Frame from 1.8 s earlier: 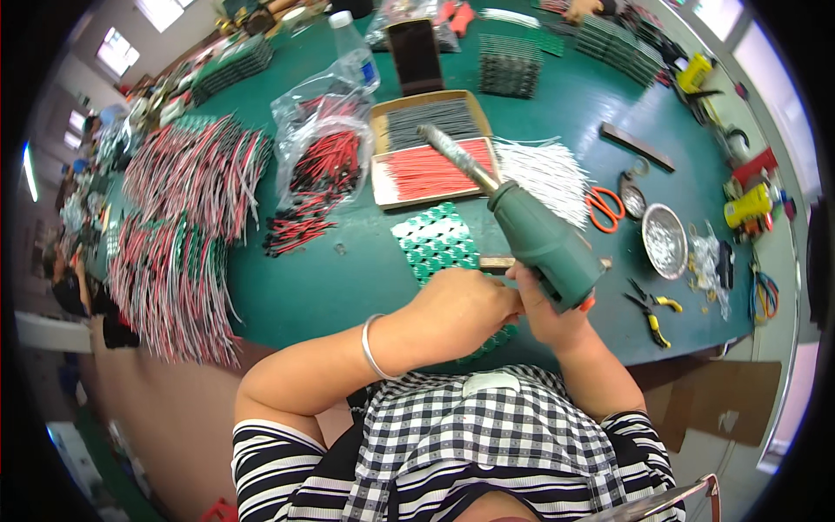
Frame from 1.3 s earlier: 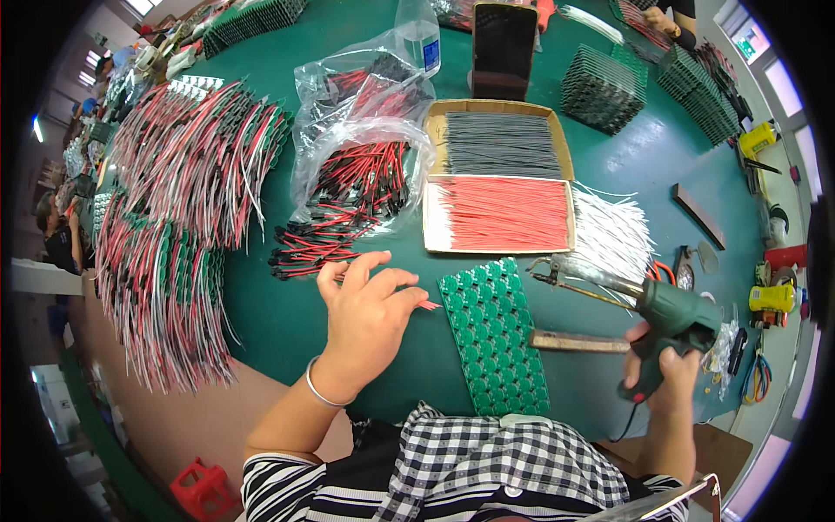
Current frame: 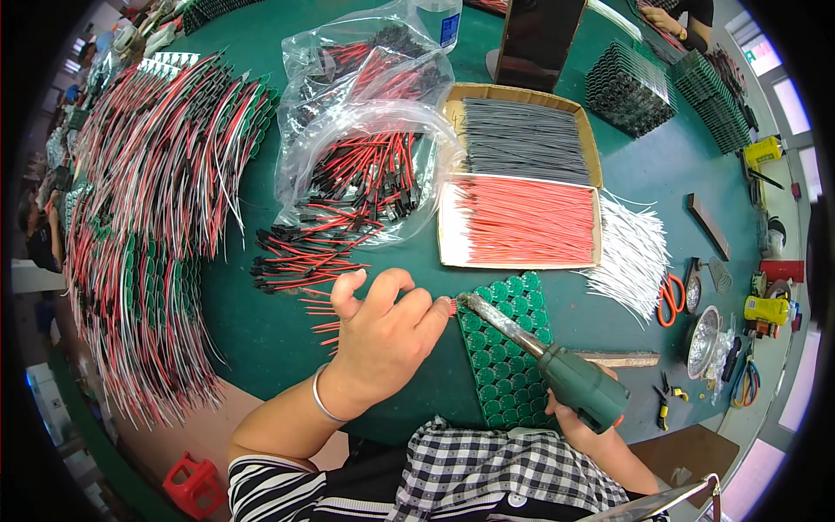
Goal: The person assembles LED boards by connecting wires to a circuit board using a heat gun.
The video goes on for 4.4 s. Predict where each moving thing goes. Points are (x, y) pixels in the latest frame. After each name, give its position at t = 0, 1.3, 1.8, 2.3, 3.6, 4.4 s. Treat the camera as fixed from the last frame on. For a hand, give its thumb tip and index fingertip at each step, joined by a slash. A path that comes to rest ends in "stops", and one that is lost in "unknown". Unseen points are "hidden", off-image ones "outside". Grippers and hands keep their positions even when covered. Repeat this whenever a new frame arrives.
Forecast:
green soldering gun: (574, 381) (580, 389) (605, 390) (579, 409) (583, 420) (590, 427)
bunch of red wires: (334, 316) (338, 326) (338, 327) (345, 356) (353, 371) (353, 369)
left hand: (434, 312)/(444, 303) (446, 329)/(449, 320) (446, 330)/(447, 321) (447, 347)/(454, 342) (454, 361)/(457, 363) (455, 360)/(456, 362)
right hand: (547, 404)/(551, 373) (557, 416)/(555, 392) (578, 417)/(574, 377) (552, 428)/(552, 410) (559, 437)/(561, 417) (561, 440)/(560, 425)

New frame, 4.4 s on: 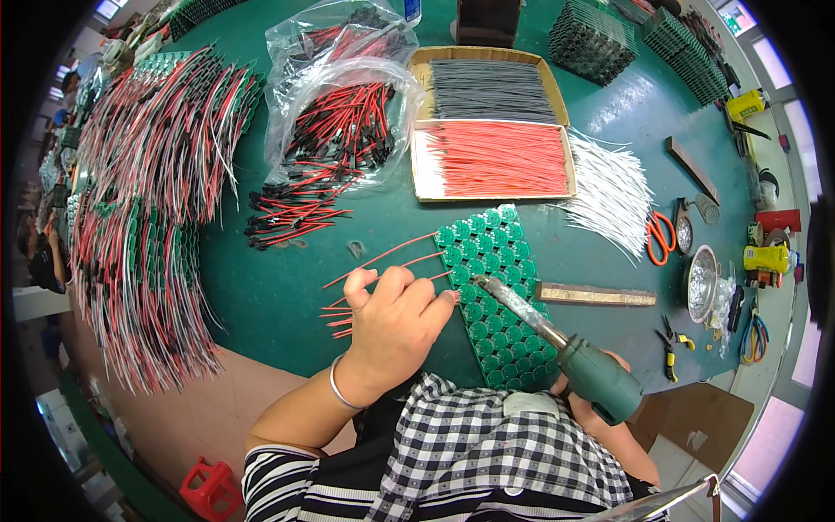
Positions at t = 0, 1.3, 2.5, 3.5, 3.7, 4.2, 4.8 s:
green soldering gun: (592, 371) (594, 383) (586, 398) (571, 406) (590, 413) (591, 413) (571, 417)
bunch of red wires: (343, 317) (350, 331) (358, 350) (367, 364) (365, 365) (366, 370) (375, 388)
left hand: (444, 303)/(444, 304) (448, 318)/(452, 314) (448, 337)/(459, 332) (453, 349)/(463, 347) (454, 349)/(463, 347) (455, 353)/(464, 351) (461, 363)/(464, 365)
right hand: (563, 386)/(561, 370) (560, 397)/(558, 383) (558, 410)/(554, 397) (551, 419)/(554, 408) (559, 425)/(556, 409) (561, 428)/(562, 399) (551, 427)/(554, 413)

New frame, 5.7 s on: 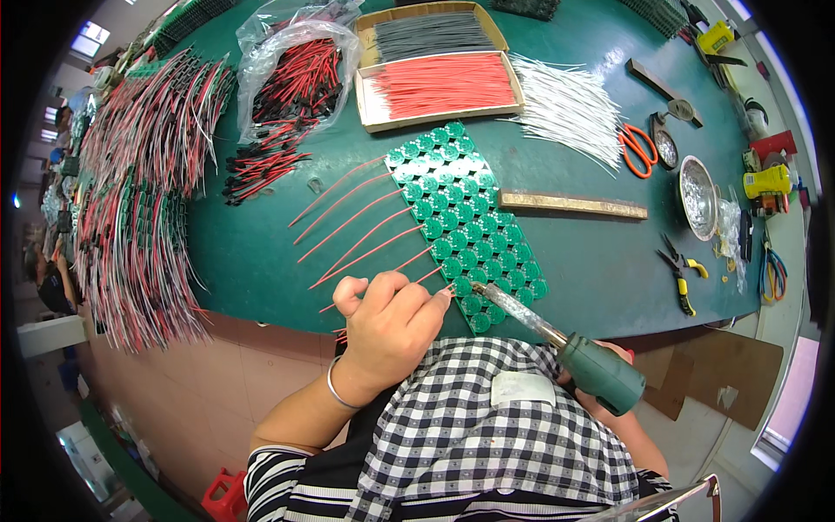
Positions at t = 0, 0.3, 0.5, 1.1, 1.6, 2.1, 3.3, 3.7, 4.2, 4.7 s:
green soldering gun: (595, 368) (586, 373) (582, 373) (594, 373) (603, 376) (589, 379) (679, 298) (673, 275) (668, 273) (668, 270)
bunch of red wires: (343, 335) (349, 340) (350, 340) (351, 341) (350, 350) (361, 349) (358, 261) hidden hidden hidden
left hand: (433, 304)/(442, 299) (438, 313)/(446, 312) (440, 314)/(447, 315) (438, 314)/(449, 311) (442, 321)/(452, 319) (453, 332)/(459, 329) (412, 260)/(424, 253) (469, 96)/(464, 92) (456, 56)/(454, 53) (462, 52)/(452, 47)
right hand: (564, 384)/(562, 359) (561, 389)/(560, 371) (561, 386)/(561, 370) (562, 385)/(562, 373) (571, 392)/(567, 378) (568, 399)/(566, 382) (664, 324)/(656, 285) (667, 295)/(658, 265) (659, 294)/(652, 264) (659, 291)/(654, 260)

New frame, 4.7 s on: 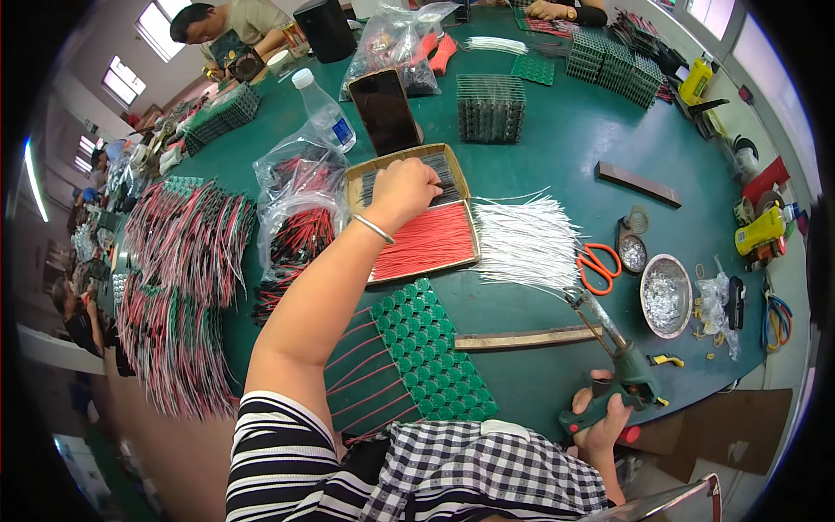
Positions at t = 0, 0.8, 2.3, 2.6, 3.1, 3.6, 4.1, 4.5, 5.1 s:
green soldering gun: (631, 372) (616, 343) (492, 365) (490, 365) (515, 359) (524, 364) (513, 375) (516, 375) (527, 385)
bunch of black wires: (438, 184) (467, 339) (298, 342) (299, 342) (299, 341) (295, 342) (303, 348) (304, 347) (302, 356)
left hand: (438, 191)/(430, 186) (450, 339)/(467, 328) (366, 329)/(371, 322) (366, 329)/(372, 323) (367, 327)/(372, 322) (365, 332)/(369, 326) (373, 340)/(377, 335) (374, 341)/(378, 336) (371, 350)/(379, 343)
right hand: (618, 394)/(620, 363) (596, 372)/(592, 335) (470, 388)/(473, 365) (470, 389)/(468, 369) (486, 385)/(484, 367) (499, 392)/(501, 366) (487, 404)/(498, 377) (493, 400)/(491, 382) (504, 407)/(501, 392)

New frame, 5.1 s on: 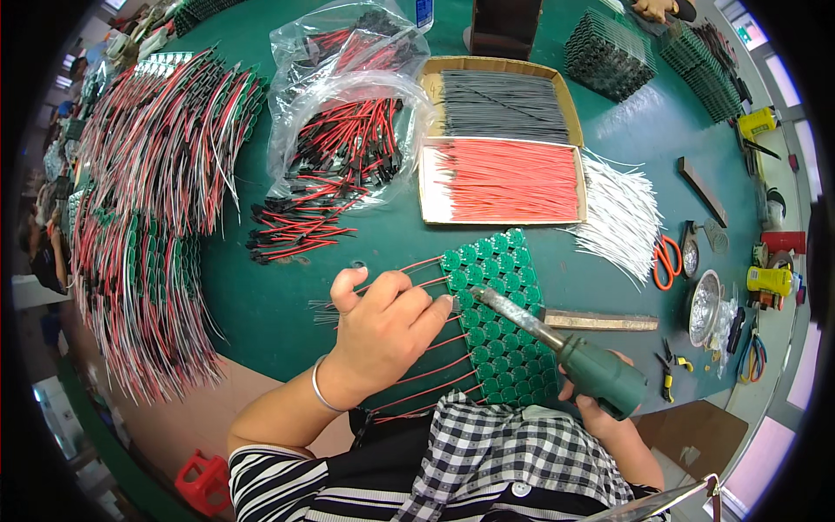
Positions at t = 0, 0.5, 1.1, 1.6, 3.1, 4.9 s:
green soldering gun: (595, 371) (580, 371) (579, 372) (601, 374) (686, 389) hidden
bunch of black wires: (329, 312) (335, 318) (335, 319) (332, 305) (335, 315) (368, 340)
left hand: (430, 310)/(441, 302) (436, 313)/(444, 306) (437, 312)/(445, 306) (436, 313)/(444, 309) (425, 306)/(438, 301) (416, 341)/(430, 342)
right hand: (567, 390)/(565, 372) (559, 391)/(554, 370) (558, 393)/(556, 374) (573, 395)/(568, 370) (663, 401)/(681, 373) unknown

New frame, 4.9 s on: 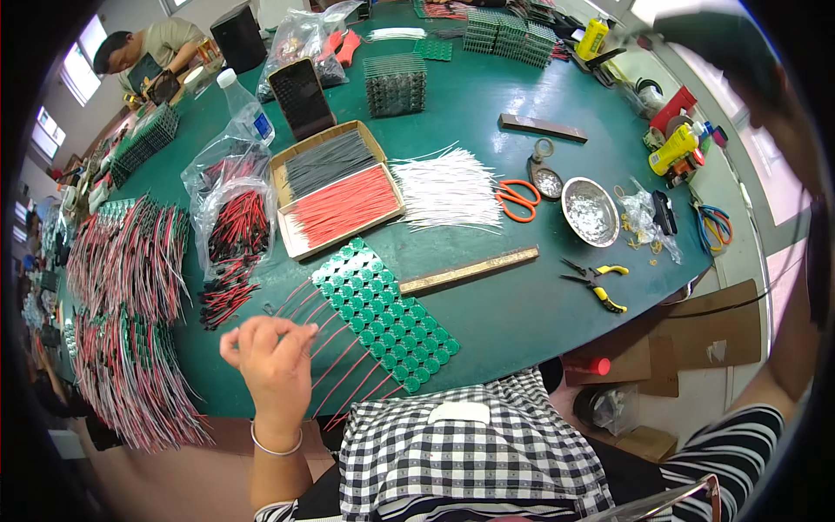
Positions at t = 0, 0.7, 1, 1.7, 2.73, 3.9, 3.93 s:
green soldering gun: (718, 46) (489, 272) (487, 304) (483, 334) (500, 313) (485, 350) (485, 350)
bunch of black wires: (267, 342) (262, 364) (266, 361) (279, 368) (278, 369) (284, 375) (285, 375)
left hand: (306, 339)/(307, 331) (325, 331)/(328, 324) (328, 330)/(331, 323) (344, 336)/(345, 333) (341, 333)/(343, 329) (351, 345)/(353, 342) (350, 345)/(353, 342)
right hand: (722, 79)/(715, 43) (481, 306)/(468, 278) (472, 342)/(459, 314) (467, 356)/(457, 347) (475, 347)/(466, 333) (478, 363)/(474, 362) (477, 363)/(473, 361)

